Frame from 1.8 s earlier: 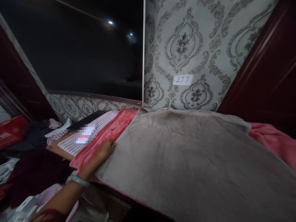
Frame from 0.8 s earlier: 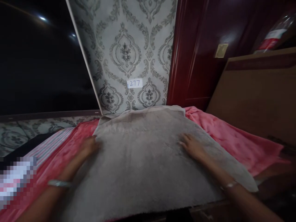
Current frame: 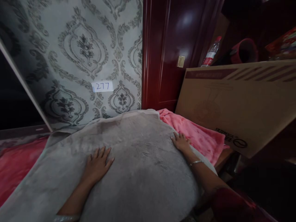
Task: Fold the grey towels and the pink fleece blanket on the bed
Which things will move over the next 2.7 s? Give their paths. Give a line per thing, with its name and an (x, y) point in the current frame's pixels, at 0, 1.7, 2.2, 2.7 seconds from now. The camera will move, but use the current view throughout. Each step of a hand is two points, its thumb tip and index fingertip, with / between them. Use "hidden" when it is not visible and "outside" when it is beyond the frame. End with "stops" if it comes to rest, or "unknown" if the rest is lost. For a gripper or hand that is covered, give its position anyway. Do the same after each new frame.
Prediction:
left hand: (112, 159)/(110, 149) (59, 160)/(56, 157) (111, 160)/(109, 150) (109, 158)/(108, 149)
right hand: (172, 136)/(174, 132) (151, 134)/(152, 130) (150, 134)/(152, 130) (154, 131)/(153, 126)

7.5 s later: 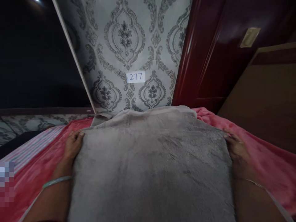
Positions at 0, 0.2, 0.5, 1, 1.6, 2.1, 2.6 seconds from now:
left hand: (84, 134)/(85, 134) (80, 133)/(81, 135) (84, 135)/(84, 136) (92, 137)/(93, 133) (98, 139)/(99, 138) (98, 144)/(96, 143) (93, 145)/(95, 142)
right hand: (223, 134)/(221, 130) (223, 135)/(219, 132) (218, 136)/(217, 133) (216, 133)/(215, 128) (198, 138)/(195, 134) unknown

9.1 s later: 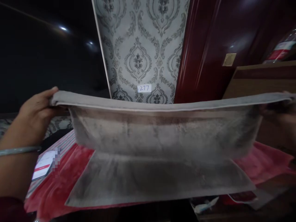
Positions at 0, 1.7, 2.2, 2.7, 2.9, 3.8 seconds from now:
grey towel: hidden (149, 151) (146, 151) (151, 150) (151, 150) (150, 144)

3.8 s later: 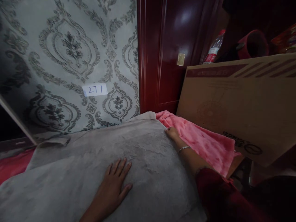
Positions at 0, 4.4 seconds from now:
grey towel: (116, 170) (111, 199)
left hand: (129, 183)/(131, 164) outside
right hand: (165, 130)/(166, 132) (170, 175)/(168, 162)

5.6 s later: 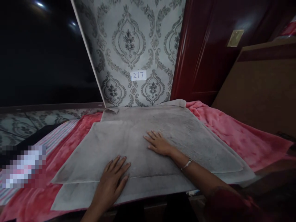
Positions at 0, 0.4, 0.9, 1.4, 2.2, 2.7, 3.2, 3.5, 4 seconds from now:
left hand: (125, 176)/(131, 165) (115, 175)/(120, 171) (87, 177)/(90, 171) (63, 188)/(66, 177) (34, 211)/(33, 190) (45, 194)/(35, 182) unknown
right hand: (147, 148)/(143, 138) (147, 189)/(136, 173) (115, 176)/(109, 163) (109, 150)/(108, 141) (91, 163)/(89, 153) (106, 153)/(104, 143) (131, 153)/(127, 141) (165, 135)/(167, 127) (211, 142)/(216, 136)

